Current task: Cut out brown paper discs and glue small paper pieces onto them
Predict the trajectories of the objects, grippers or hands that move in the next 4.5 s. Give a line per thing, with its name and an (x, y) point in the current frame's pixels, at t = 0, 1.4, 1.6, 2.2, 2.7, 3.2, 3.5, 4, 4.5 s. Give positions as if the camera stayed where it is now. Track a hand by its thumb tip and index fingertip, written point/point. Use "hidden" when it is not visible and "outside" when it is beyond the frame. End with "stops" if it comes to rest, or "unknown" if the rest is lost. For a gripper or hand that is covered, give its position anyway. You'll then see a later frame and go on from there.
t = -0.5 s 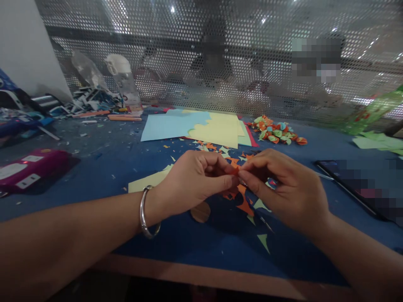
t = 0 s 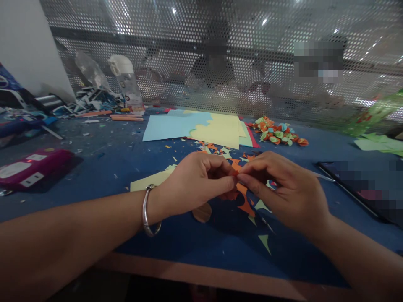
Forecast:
small orange paper piece: (236, 175) (239, 174) (238, 175) (236, 173) (234, 172) (238, 170) (247, 157) (240, 164) (237, 166)
left hand: (238, 185)/(236, 191) (248, 180)/(236, 183) (246, 177)/(237, 181) (248, 185)/(235, 186) (241, 181)/(233, 185) (239, 176)/(233, 183) (218, 163)/(214, 161) (206, 181)/(211, 178) (203, 181)/(210, 181)
right hand: (241, 176)/(240, 178) (243, 177)/(243, 179) (243, 176)/(243, 178) (241, 174)/(244, 180) (239, 173)/(242, 179) (240, 169)/(246, 179) (250, 156)/(254, 165) (244, 162)/(247, 167) (240, 165)/(245, 172)

